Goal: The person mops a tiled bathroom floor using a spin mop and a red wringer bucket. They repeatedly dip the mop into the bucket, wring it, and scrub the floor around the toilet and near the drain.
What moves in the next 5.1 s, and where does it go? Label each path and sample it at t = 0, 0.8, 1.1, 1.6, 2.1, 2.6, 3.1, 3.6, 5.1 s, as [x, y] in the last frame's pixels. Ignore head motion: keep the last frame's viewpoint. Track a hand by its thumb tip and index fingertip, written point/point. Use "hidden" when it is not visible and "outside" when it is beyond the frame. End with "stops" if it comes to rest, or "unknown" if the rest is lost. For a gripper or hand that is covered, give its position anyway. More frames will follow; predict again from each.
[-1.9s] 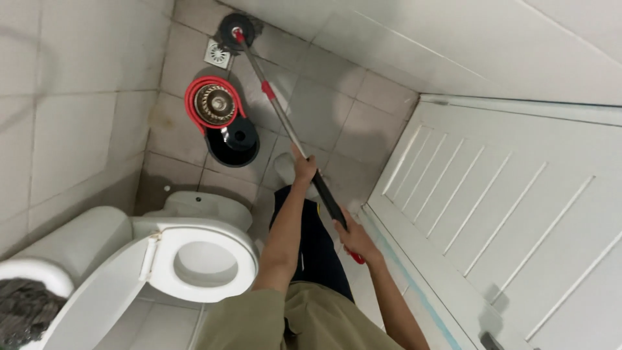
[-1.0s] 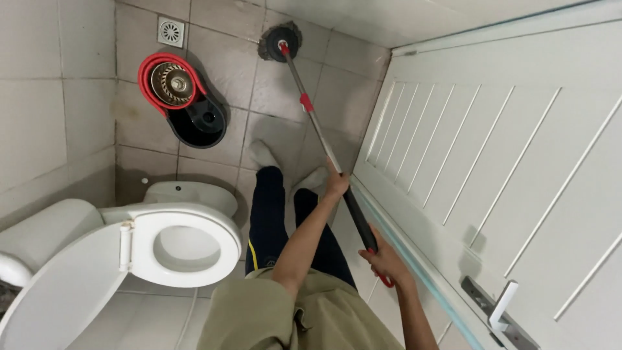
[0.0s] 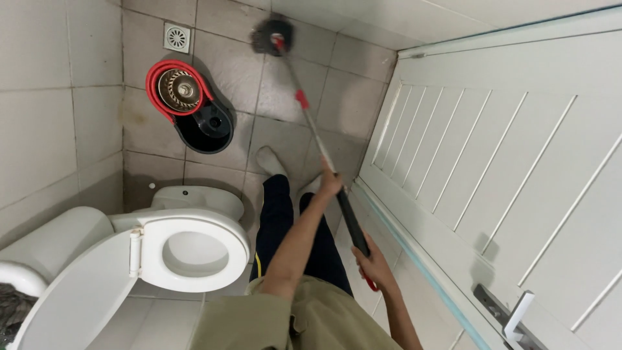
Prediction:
spin mop with red and black handle: [315, 132] [291, 126] [271, 115] [289, 134] [222, 86] [201, 85] [193, 78] [199, 85] [188, 81]
left hand: [340, 172]/[321, 155] [309, 167]/[294, 151] [291, 149]/[288, 145] [318, 174]/[299, 160] [259, 115]/[242, 108] [241, 119]/[225, 109] [237, 110]/[217, 101] [247, 115]/[225, 107] [239, 111]/[216, 101]
right hand: [352, 245]/[357, 225] [318, 247]/[325, 221] [307, 222]/[315, 202] [334, 242]/[339, 221] [279, 177]/[284, 162] [254, 181]/[260, 168] [254, 170]/[261, 153] [256, 177]/[267, 160] [242, 172]/[247, 155]

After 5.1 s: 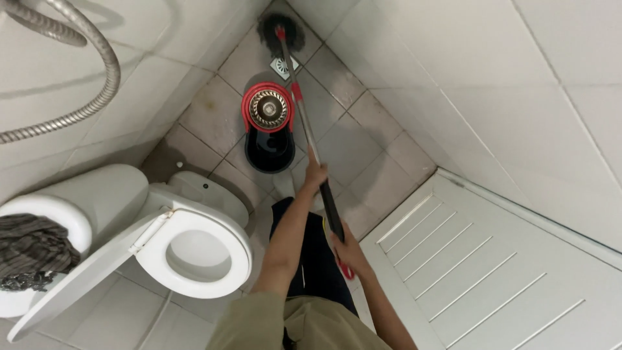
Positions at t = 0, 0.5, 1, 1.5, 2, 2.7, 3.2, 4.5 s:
spin mop with red and black handle: [307, 128] [317, 157] [313, 133] [315, 169] [299, 128] [309, 165] [308, 157] [304, 167]
left hand: [322, 165]/[306, 145] [333, 195]/[317, 175] [326, 165]/[311, 146] [331, 203]/[316, 182] [313, 157]/[297, 137] [324, 206]/[309, 185] [325, 197]/[310, 177] [336, 206]/[313, 189]
right hand: [329, 232]/[332, 216] [340, 269]/[344, 250] [332, 233]/[337, 219] [337, 276]/[343, 260] [314, 227]/[319, 216] [325, 283]/[335, 263] [327, 271]/[336, 255] [364, 294]/[364, 271]

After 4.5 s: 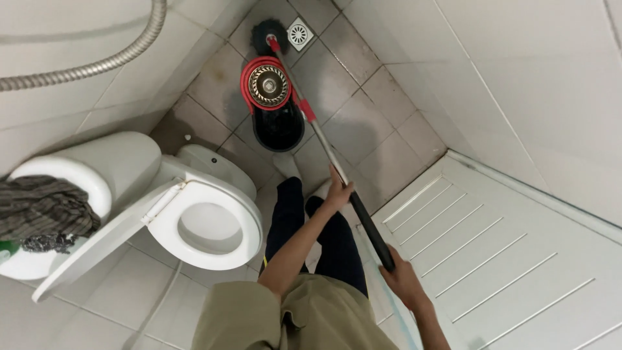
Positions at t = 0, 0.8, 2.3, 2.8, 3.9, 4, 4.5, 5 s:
spin mop with red and black handle: [323, 139] [341, 156] [317, 148] [325, 171] [346, 148] [348, 152] [335, 147] [295, 150]
red and black wringer bucket: [272, 104] [272, 104] [272, 104] [272, 104] [299, 124] [300, 129] [302, 139] [302, 139]
left hand: [352, 180]/[329, 163] [382, 185]/[371, 182] [340, 140]/[318, 136] [351, 167]/[337, 158] [376, 155]/[352, 145] [380, 162]/[356, 149] [358, 155]/[338, 145] [319, 163]/[302, 155]
right hand: [380, 266]/[380, 244] [458, 288]/[458, 264] [423, 245]/[424, 213] [429, 268]/[432, 239] [432, 273]/[433, 250] [435, 279]/[437, 256] [409, 261]/[408, 237] [361, 249]/[357, 220]

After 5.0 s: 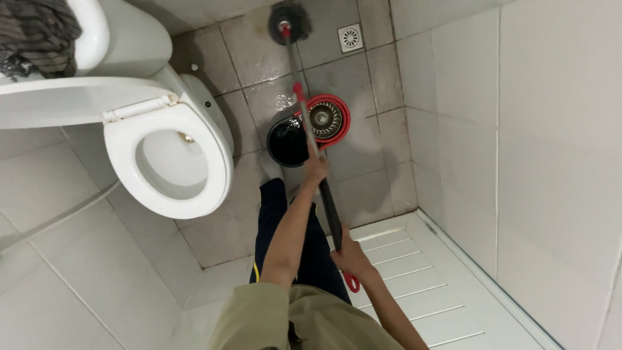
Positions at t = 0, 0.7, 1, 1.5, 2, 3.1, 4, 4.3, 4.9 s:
spin mop with red and black handle: [309, 131] [259, 146] [300, 139] [290, 143] [247, 155] [270, 161] [275, 160] [280, 147] [276, 151]
left hand: [321, 157]/[308, 141] [281, 166]/[263, 155] [321, 163]/[305, 149] [313, 161]/[300, 152] [281, 177]/[260, 163] [305, 186]/[282, 172] [308, 181]/[287, 166] [310, 160]/[288, 147] [307, 176]/[287, 161]
right hand: [330, 254]/[336, 225] [309, 252]/[309, 238] [342, 247]/[343, 244] [334, 256]/[336, 251] [314, 263]/[315, 260] [332, 290]/[333, 284] [340, 280]/[344, 282] [330, 254]/[333, 255] [337, 276]/[337, 272]

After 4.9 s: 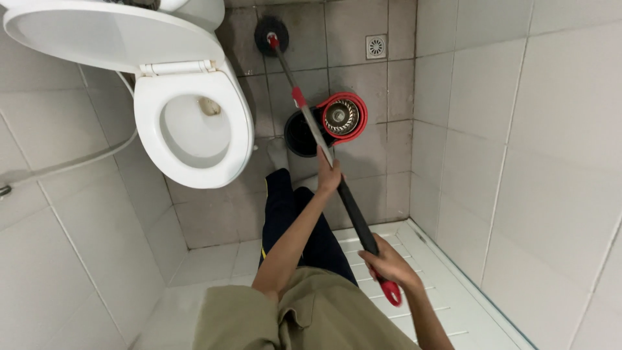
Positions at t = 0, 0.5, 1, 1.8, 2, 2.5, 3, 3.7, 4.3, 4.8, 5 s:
spin mop with red and black handle: [316, 132] [270, 113] [330, 120] [277, 106] [291, 95] [363, 115] [311, 128] [372, 123] [334, 137] [358, 128] [306, 122]
left hand: [336, 162]/[318, 145] [285, 126]/[269, 123] [338, 145]/[325, 130] [283, 113]/[285, 118] [310, 107]/[288, 105] [372, 153]/[364, 148] [319, 155]/[301, 141] [372, 154]/[361, 136] [342, 160]/[327, 151] [356, 151]/[345, 140] [308, 137]/[295, 129]
right hand: [361, 254]/[360, 251] [315, 198]/[317, 198] [336, 221]/[341, 222] [328, 184]/[335, 180] [348, 173]/[352, 173] [386, 214]/[391, 196] [352, 227]/[347, 200] [374, 232]/[380, 206] [358, 238]/[363, 216] [354, 234]/[364, 208] [330, 220]/[337, 193]

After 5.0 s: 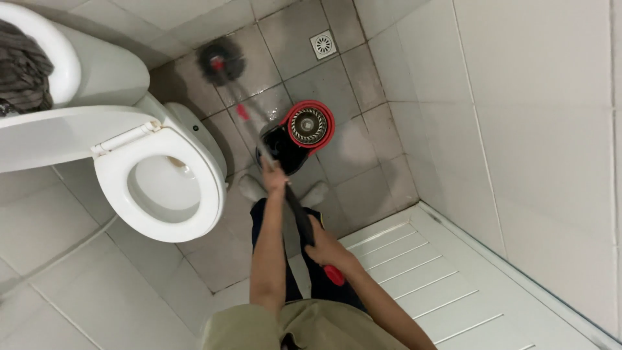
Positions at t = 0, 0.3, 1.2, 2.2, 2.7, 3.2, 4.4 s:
spin mop with red and black handle: [261, 148] [256, 150] [279, 151] [276, 149] [273, 151] [270, 156] [292, 125]
left hand: [276, 159]/[263, 154] [277, 161]/[264, 159] [301, 172]/[284, 164] [288, 169]/[278, 159] [292, 173]/[281, 166] [285, 187]/[273, 174] [295, 146]/[289, 134]
right hand: [304, 244]/[307, 212] [315, 235]/[315, 209] [332, 257]/[330, 221] [297, 260]/[305, 236] [305, 240]/[313, 218] [286, 254]/[294, 236] [275, 209]/[287, 197]

